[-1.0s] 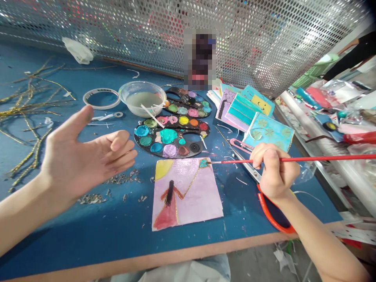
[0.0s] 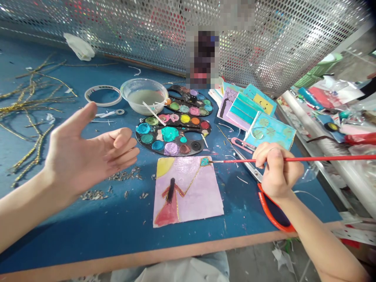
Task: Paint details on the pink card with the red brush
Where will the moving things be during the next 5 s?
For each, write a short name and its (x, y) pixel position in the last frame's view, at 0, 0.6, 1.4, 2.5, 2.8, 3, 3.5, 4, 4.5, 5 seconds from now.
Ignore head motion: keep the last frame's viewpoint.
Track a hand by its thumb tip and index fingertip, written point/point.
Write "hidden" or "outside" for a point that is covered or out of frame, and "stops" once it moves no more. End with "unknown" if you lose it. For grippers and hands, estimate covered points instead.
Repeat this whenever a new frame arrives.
red paintbrush: (295, 159) (295, 161) (290, 163) (289, 162) (289, 162) (289, 162) (287, 163) (288, 164) (293, 159) (296, 148)
left hand: (100, 105)/(104, 143) (102, 105)/(106, 141) (100, 106)/(106, 143) (97, 105)/(105, 145) (98, 104)/(107, 145) (97, 104)/(108, 146) (98, 104)/(108, 147) (98, 104)/(107, 145) (91, 101)/(100, 141) (40, 67)/(79, 130)
right hand: (274, 150)/(259, 169) (275, 151)/(260, 171) (269, 153)/(261, 170) (264, 155)/(260, 170) (266, 155)/(261, 170) (268, 155)/(263, 170) (263, 155)/(258, 170) (262, 156)/(257, 170) (272, 150)/(265, 166) (271, 140)/(260, 157)

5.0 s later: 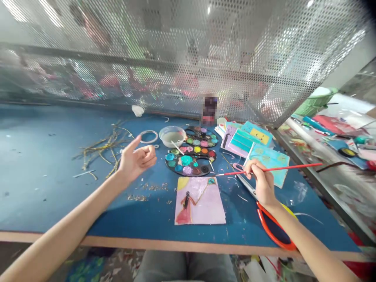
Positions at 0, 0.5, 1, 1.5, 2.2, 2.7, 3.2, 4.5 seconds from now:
thin white stick: (177, 148) (173, 141) (169, 135) (165, 128) hidden hidden hidden hidden
left hand: (144, 135)/(148, 158) (182, 154)/(181, 146) (184, 153)/(183, 146) (177, 135)/(173, 130) (186, 140)/(183, 135) (184, 137)/(180, 132) (191, 141)/(189, 135) (196, 135)/(194, 128)

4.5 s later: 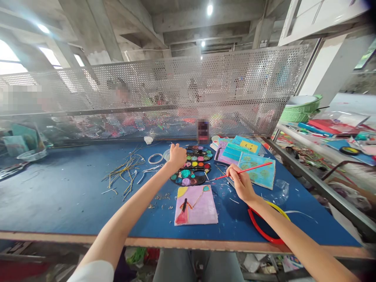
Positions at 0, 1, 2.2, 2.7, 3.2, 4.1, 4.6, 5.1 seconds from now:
red paintbrush: (239, 172) (231, 195) (187, 149) (176, 148) (175, 147) (173, 152) (176, 150) (175, 146)
thin white stick: hidden (171, 201) (170, 254) (159, 241) (169, 227) hidden hidden hidden
left hand: (192, 153)/(190, 147) (176, 193)/(182, 194) (173, 250)/(175, 253) (163, 233)/(171, 223) (167, 228)/(167, 238) (138, 226)/(137, 238) (148, 212)/(154, 213) (146, 210)/(151, 222)
right hand: (231, 169)/(229, 178) (229, 197)/(224, 187) (181, 149)/(182, 147) (169, 149)/(172, 147) (168, 148)/(171, 146) (167, 152)/(170, 151) (168, 152)/(171, 150) (170, 147)/(171, 144)

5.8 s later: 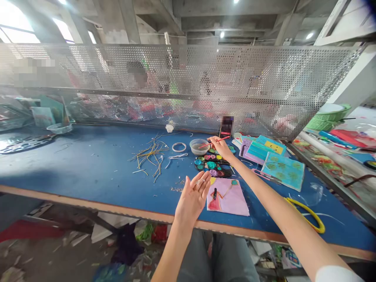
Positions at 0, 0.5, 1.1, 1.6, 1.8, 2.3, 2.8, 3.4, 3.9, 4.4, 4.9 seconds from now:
red paintbrush: (214, 142) (204, 143) (203, 140) stops
left hand: (189, 177)/(203, 171) (191, 137)/(195, 139) (195, 137)/(197, 138) (196, 135)/(198, 137) (198, 136)/(199, 138) (194, 134)/(195, 136) (195, 136)/(196, 137) (193, 133)/(194, 133) (193, 132)/(195, 133) (191, 132)/(193, 132) (196, 135)/(197, 137)
right hand: (208, 139)/(207, 141) (196, 142)/(194, 143) (196, 139)/(193, 138) stops

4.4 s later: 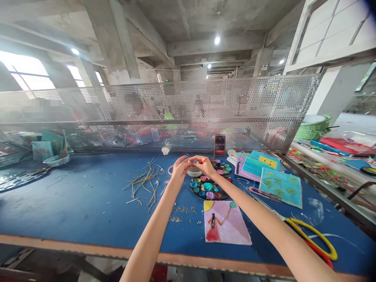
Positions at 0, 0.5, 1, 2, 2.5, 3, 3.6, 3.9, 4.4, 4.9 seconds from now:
red paintbrush: (197, 161) (198, 161) (195, 163) (206, 164) (205, 159) (201, 156) (200, 155) (194, 152) stops
left hand: (186, 155)/(188, 155) (190, 158)/(192, 160) (183, 155)/(185, 157) (117, 267)/(127, 245) (183, 200)/(184, 201) (192, 133)/(194, 134) (209, 146)/(207, 147) (199, 141)/(198, 142) (199, 139)/(199, 141) unknown
right hand: (189, 162)/(189, 160) (191, 160)/(191, 159) (188, 162)/(190, 163) (195, 160)/(195, 160) (199, 159)/(200, 157) (196, 157)/(198, 156) (197, 155)/(198, 157) (205, 153)/(206, 157) (214, 146)/(217, 154) (214, 147)/(218, 154)

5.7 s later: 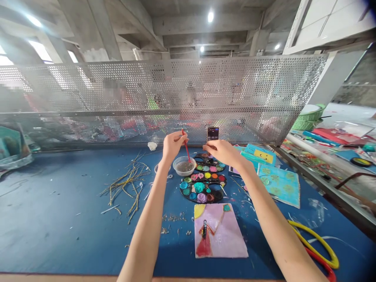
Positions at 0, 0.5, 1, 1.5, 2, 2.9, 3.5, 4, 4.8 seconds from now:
red paintbrush: (186, 147) (182, 148) (188, 147) (204, 143) (208, 145) (208, 146) (209, 145) (211, 142) (208, 147)
left hand: (187, 134)/(187, 136) (188, 135)/(187, 137) (193, 135)/(191, 136) (201, 138)/(195, 131) (178, 159)/(175, 157) (179, 161)/(175, 159) (178, 155)/(174, 153) (178, 151)/(173, 149) (179, 148)/(175, 144)
right hand: (205, 147)/(208, 154) (204, 147)/(208, 155) (192, 153)/(192, 151) (200, 143)/(199, 151) (206, 142)/(205, 150) (205, 146)/(205, 150) stops

